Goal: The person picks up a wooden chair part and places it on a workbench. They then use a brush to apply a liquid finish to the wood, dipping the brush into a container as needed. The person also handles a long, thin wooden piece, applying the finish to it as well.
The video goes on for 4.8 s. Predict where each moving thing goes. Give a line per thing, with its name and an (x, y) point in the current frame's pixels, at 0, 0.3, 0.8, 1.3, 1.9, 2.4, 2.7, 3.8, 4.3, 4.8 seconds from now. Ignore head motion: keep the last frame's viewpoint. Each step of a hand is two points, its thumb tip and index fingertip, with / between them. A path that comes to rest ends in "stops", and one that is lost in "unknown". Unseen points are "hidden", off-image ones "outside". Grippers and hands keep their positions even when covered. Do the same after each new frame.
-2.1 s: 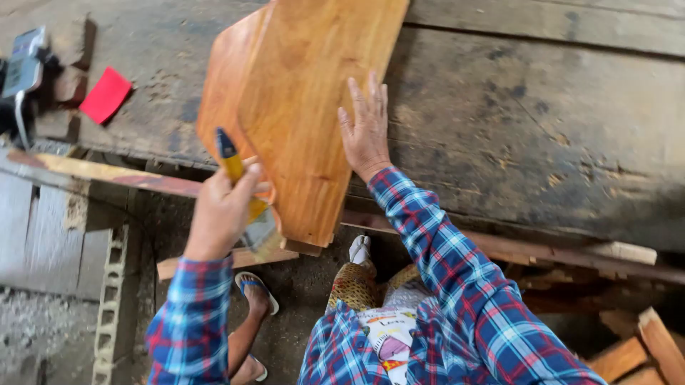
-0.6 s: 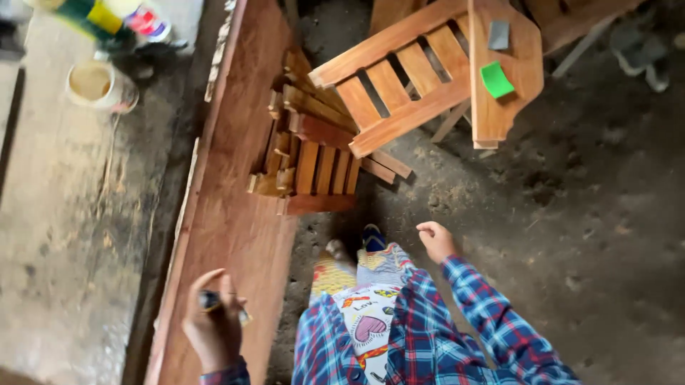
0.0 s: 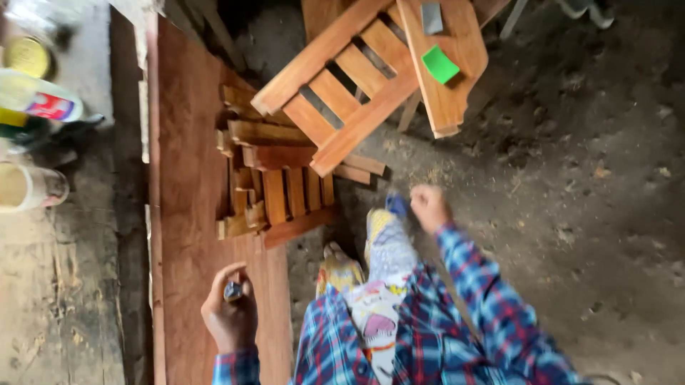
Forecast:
paintbrush with yellow and blue handle: (234, 291) (273, 252) (387, 164) (392, 163) (396, 158) (401, 157) (402, 152) (396, 183) (385, 259) (348, 358)
shaped wooden chair panel: (444, 59) (444, 59) (444, 59) (444, 59) (444, 59) (444, 59) (444, 59) (433, 30) (442, 46) (363, 169)
green plastic scraper: (440, 64) (440, 64) (456, 25) outside outside outside outside outside stops
gray scraper: (431, 18) (431, 18) (431, 18) (431, 18) (445, 13) outside outside hidden hidden hidden
left hand: (241, 274)/(243, 269) (278, 243)/(279, 234) (388, 157)/(387, 148) (396, 158)/(394, 151) (400, 155)/(398, 148) (405, 156)/(404, 148) (405, 150)/(406, 144) (403, 185)/(394, 172) (394, 252)/(382, 241) (342, 340)/(339, 347)
right hand: (415, 198)/(410, 198) (455, 136)/(459, 128) (448, 73)/(464, 50) (439, 29)/(446, 29) (455, 19)/(467, 18) (500, 5)/(514, 2) (507, 1)/(506, 18) (453, 33)/(467, 24) (480, 51)/(489, 35) (390, 176)/(389, 162)

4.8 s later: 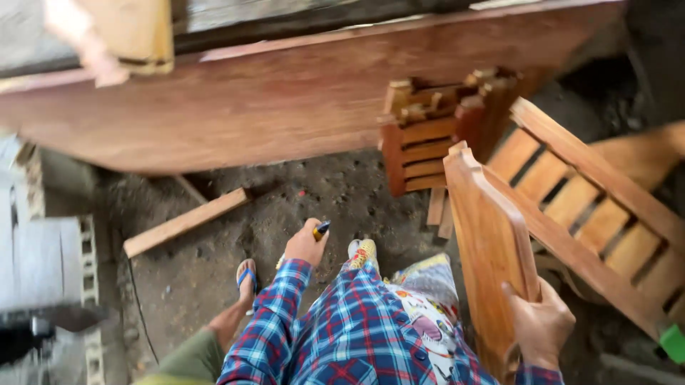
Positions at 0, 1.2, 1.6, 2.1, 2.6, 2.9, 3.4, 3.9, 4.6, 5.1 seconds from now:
paintbrush with yellow and blue handle: (311, 237) (256, 223) (232, 204) (216, 139) (192, 17) (219, 49) (213, 56) (219, 16) (207, 19) (185, 37)
shaped wooden chair panel: (492, 257) outside outside outside outside (302, 0) (321, 19) (324, 43) (327, 10) (327, 10)
left hand: (328, 232)/(320, 230) (260, 220)/(259, 226) (236, 201)/(235, 206) (222, 131)/(225, 134) (209, 3)/outside (223, 26)/(227, 28) (225, 42)/(229, 48) (228, 1)/(226, 1) (217, 4)/(217, 7) (184, 24)/(189, 27)
right hand: (508, 286)/(521, 284) (325, 3)/outside outside outside outside outside outside/(382, 1) (366, 20)/(383, 37) outside outside

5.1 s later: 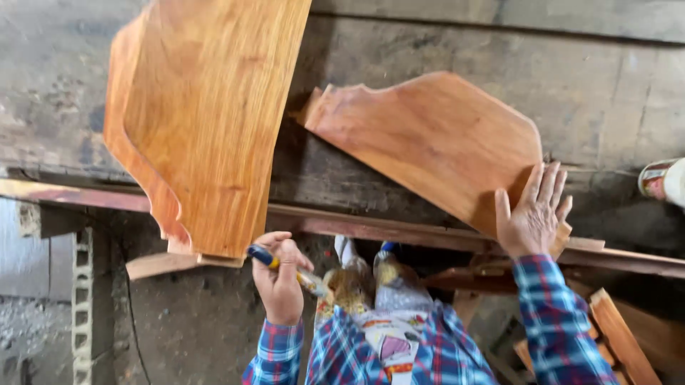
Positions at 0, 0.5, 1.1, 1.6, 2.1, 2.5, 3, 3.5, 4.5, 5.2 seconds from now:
paintbrush with yellow and blue handle: (289, 269) (259, 250) (393, 181) (605, 306) (630, 307) (614, 286) (609, 265) (613, 271) (533, 256) (476, 247)
left hand: (286, 244)/(288, 239) (222, 250)/(255, 237) (378, 173)/(392, 166) (584, 326)/(621, 280) (400, 107)/(385, 66) (543, 241)/(562, 199) (360, 107)/(333, 80) (540, 164)/(553, 144) (543, 299)/(533, 224) (481, 232)/(472, 248)
right hand: (499, 192)/(543, 165) (301, 143)/(310, 94) (516, 230)/(547, 210) (585, 273)/(583, 262) (644, 291)/(639, 286) (625, 283)/(631, 278) (620, 258)/(621, 253) (623, 266)/(626, 258) (530, 257)/(537, 246) (532, 244)/(561, 229)

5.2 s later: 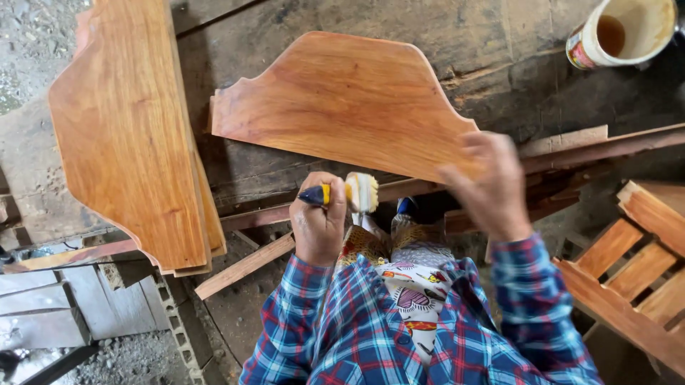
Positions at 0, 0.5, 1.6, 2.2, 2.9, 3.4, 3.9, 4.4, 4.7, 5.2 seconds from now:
paintbrush with yellow and blue handle: (340, 194) (304, 220) (245, 57) (244, 93) (287, 92) (447, 106) (460, 104) (456, 109) (454, 102) (388, 125)
shaped wooden chair panel: (348, 107) (350, 109) (353, 114) (357, 133) (356, 133) (339, 133) (343, 135) (342, 132) (339, 133) (341, 139)
left hand: (335, 179)/(341, 195) (296, 195)/(307, 214) (196, 22)/outside (185, 85)/(235, 56) (261, 82)/(284, 63) (425, 140)/(401, 80) (249, 123)/(254, 107) (212, 132)/(230, 120) (280, 149)/(258, 118) (404, 123)/(386, 125)
right hand: (441, 168)/(462, 141) (494, 130)/(490, 145) (513, 123)/(500, 113) (349, 104)/(359, 66) (421, 126)/(436, 61) (420, 90)/(423, 62) (441, 92)/(436, 84) (442, 91)/(439, 83) (440, 85)/(441, 71) (374, 111)/(392, 77)

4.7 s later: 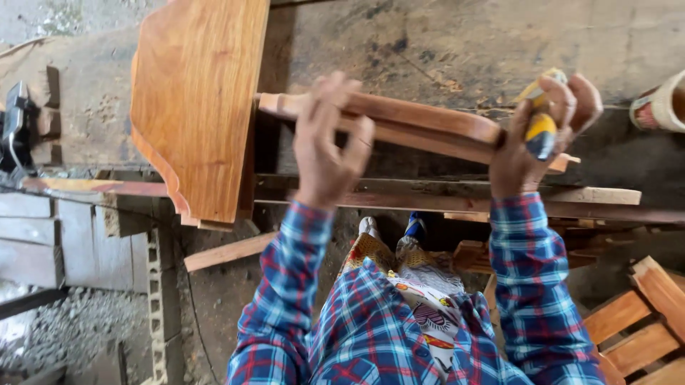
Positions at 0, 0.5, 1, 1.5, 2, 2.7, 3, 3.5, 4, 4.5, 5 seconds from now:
paintbrush with yellow and blue handle: (541, 115) (476, 120) (354, 120) (333, 197) (296, 210) (261, 214) (263, 206) (216, 217) (210, 220) (241, 198) (230, 199)
shaped wooden chair panel: (412, 123) (409, 129) (414, 152) (403, 178) (409, 163) (403, 144) stops
left hand: (363, 118)/(356, 84) (501, 117)/(479, 117) (355, 125)/(361, 113) (319, 223)/(330, 195) (266, 239)/(279, 212) (232, 235)/(251, 213) (232, 222)/(255, 207) (185, 231)/(214, 217) (175, 232)/(203, 219) (209, 201)/(240, 193) (197, 205)/(228, 196)
right hand: (530, 97)/(538, 84) (458, 108)/(493, 77) (510, 182)/(458, 192) (450, 213)/(457, 206) (461, 195)/(471, 179) (484, 185)/(487, 189) (335, 179)/(349, 138) (405, 120)/(442, 91) (318, 157)/(315, 117) (500, 199)/(543, 179) (364, 222)/(375, 169)

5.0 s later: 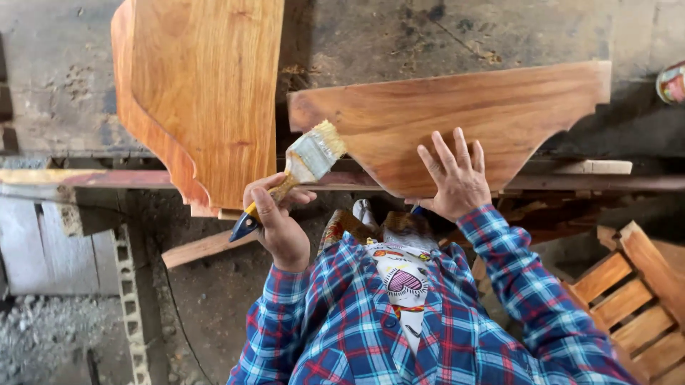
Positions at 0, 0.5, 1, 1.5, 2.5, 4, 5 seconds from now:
paintbrush with yellow and blue handle: (287, 184) (287, 207) (258, 240) (296, 198) (407, 198) (537, 215) (597, 240)
plastic cup of wood finish: (672, 83) (672, 83) (672, 83) (672, 83) (672, 83) (641, 167) (592, 233)
left hand: (252, 192)/(281, 180) (258, 222)/(282, 209) (228, 262)/(250, 241) (262, 205)/(289, 195) (406, 190)/(412, 187) (557, 213)/(526, 192) (617, 235)/(613, 230)
right hand: (404, 203)/(419, 146) (486, 103)/(531, 61) (284, 108)/(283, 68) (538, 130)/(580, 105) (653, 166)/outside (580, 181)/outside (569, 240)/(632, 210)

